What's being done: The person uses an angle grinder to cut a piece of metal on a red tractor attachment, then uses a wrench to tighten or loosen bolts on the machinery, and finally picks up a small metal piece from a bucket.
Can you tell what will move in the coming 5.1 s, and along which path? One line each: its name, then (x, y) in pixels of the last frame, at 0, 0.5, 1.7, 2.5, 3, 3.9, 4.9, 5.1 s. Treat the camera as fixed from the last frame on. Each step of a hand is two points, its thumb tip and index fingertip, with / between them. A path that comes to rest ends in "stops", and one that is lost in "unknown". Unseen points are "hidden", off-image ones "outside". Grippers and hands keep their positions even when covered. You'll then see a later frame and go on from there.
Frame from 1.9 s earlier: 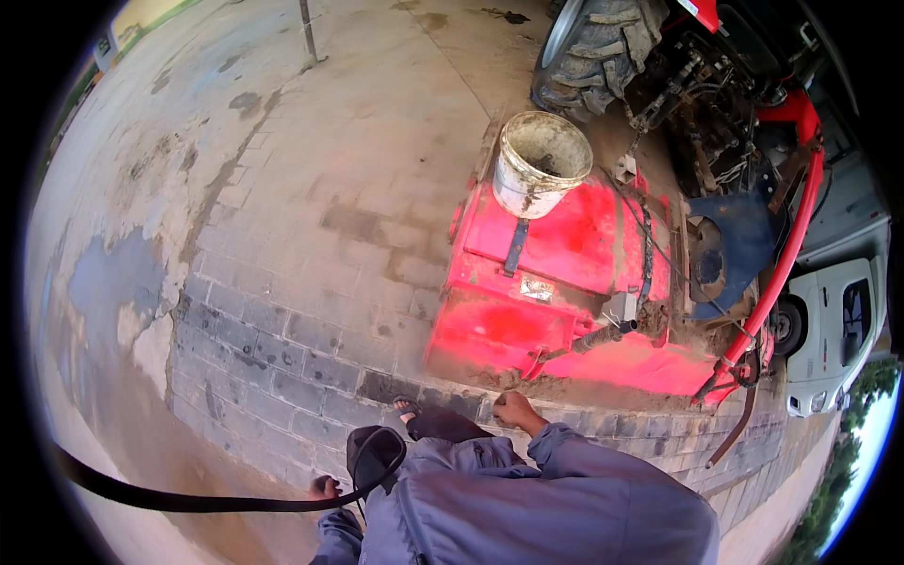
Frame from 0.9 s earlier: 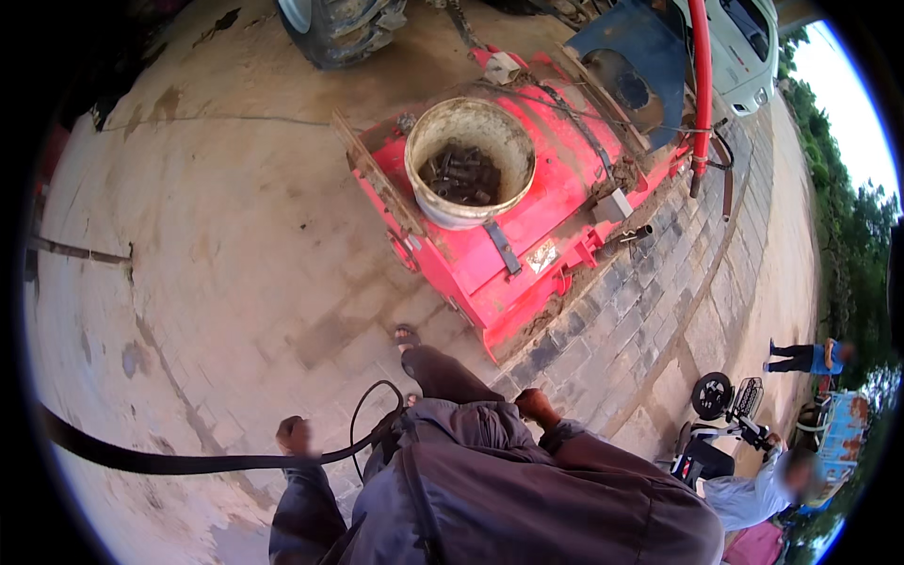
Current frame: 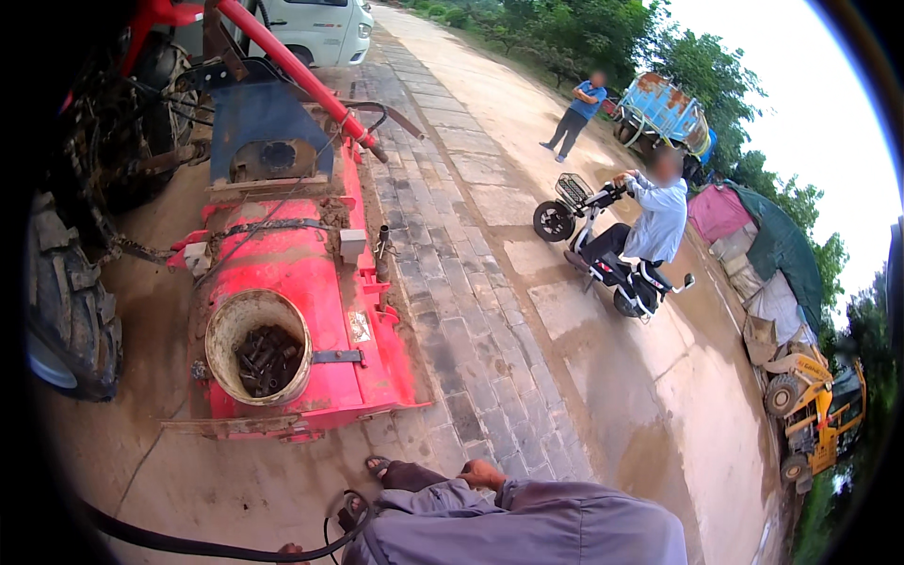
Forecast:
small cylindrical metal socket: hidden hidden hidden hidden hidden hidden (253, 347) (250, 375)
left hand: (278, 539)/(287, 542) (87, 458)/(95, 448) (294, 531)/(309, 533) outside outside outside (228, 415)/(229, 409) (262, 390)/(261, 388)
right hand: (456, 473)/(459, 476) (705, 337)/(669, 320) (483, 443)/(480, 454) (455, 476)/(457, 476) (357, 368)/(359, 363) (320, 361)/(322, 358) (264, 359)/(272, 366) (262, 388)/(267, 393)

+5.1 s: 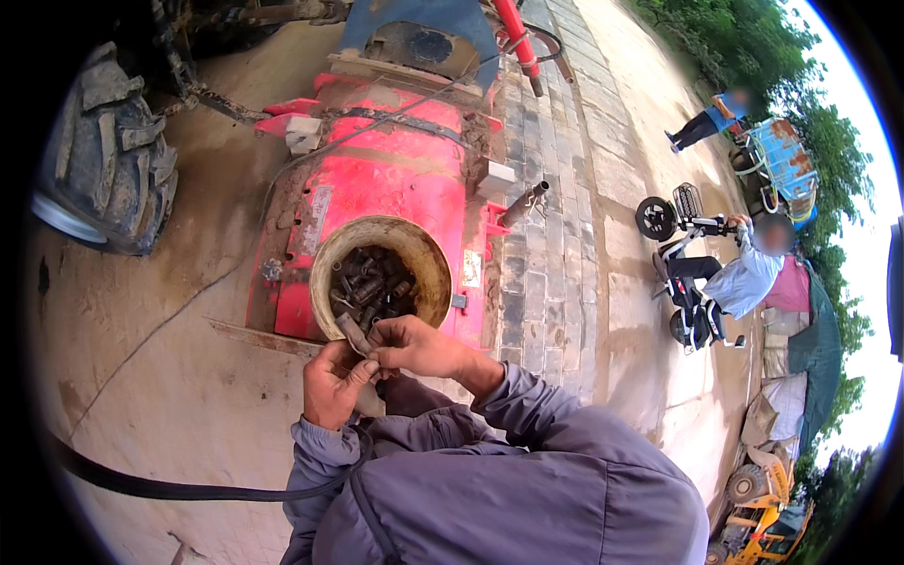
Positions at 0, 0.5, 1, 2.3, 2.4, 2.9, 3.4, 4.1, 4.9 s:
dirty white plastic bucket of metal parts: (381, 282) (381, 282) (381, 282) (381, 282) (381, 282) (381, 282) (381, 285) (356, 308) hidden
small cylindrical metal socket: (355, 335) (358, 366) (348, 396) (312, 382) (314, 380) (312, 379) (337, 368) (247, 462) (181, 534)
left hand: (372, 364)/(363, 350) (307, 370)/(311, 376) (338, 397)/(339, 385) (287, 378)/(298, 375) (289, 375)/(301, 374) (287, 375)/(296, 372) (323, 359)/(330, 356) (228, 456)/(231, 448) (178, 533)/(180, 530)
right hand: (371, 357)/(371, 359) (369, 397)/(376, 384) (366, 425)/(368, 404) (475, 360)/(476, 356) (468, 351)/(469, 346) (416, 356)/(418, 349) (402, 372)/(392, 355) (322, 372)/(321, 364) (274, 382)/(282, 379)

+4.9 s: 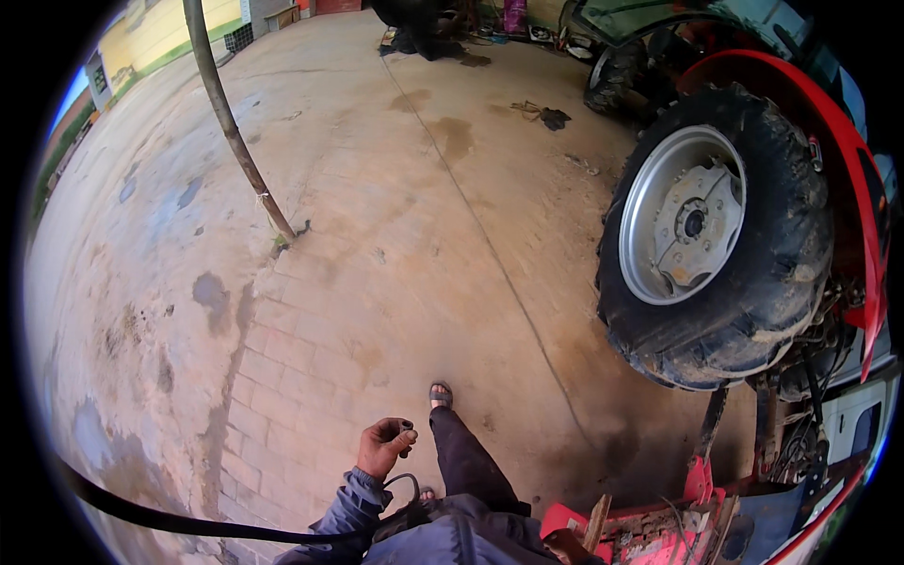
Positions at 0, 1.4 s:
small cylindrical metal socket: (405, 429) (313, 147)
left hand: (412, 434)/(409, 429) (318, 144)/(316, 150)
right hand: (539, 540)/(539, 544) (456, 199)/(458, 205)

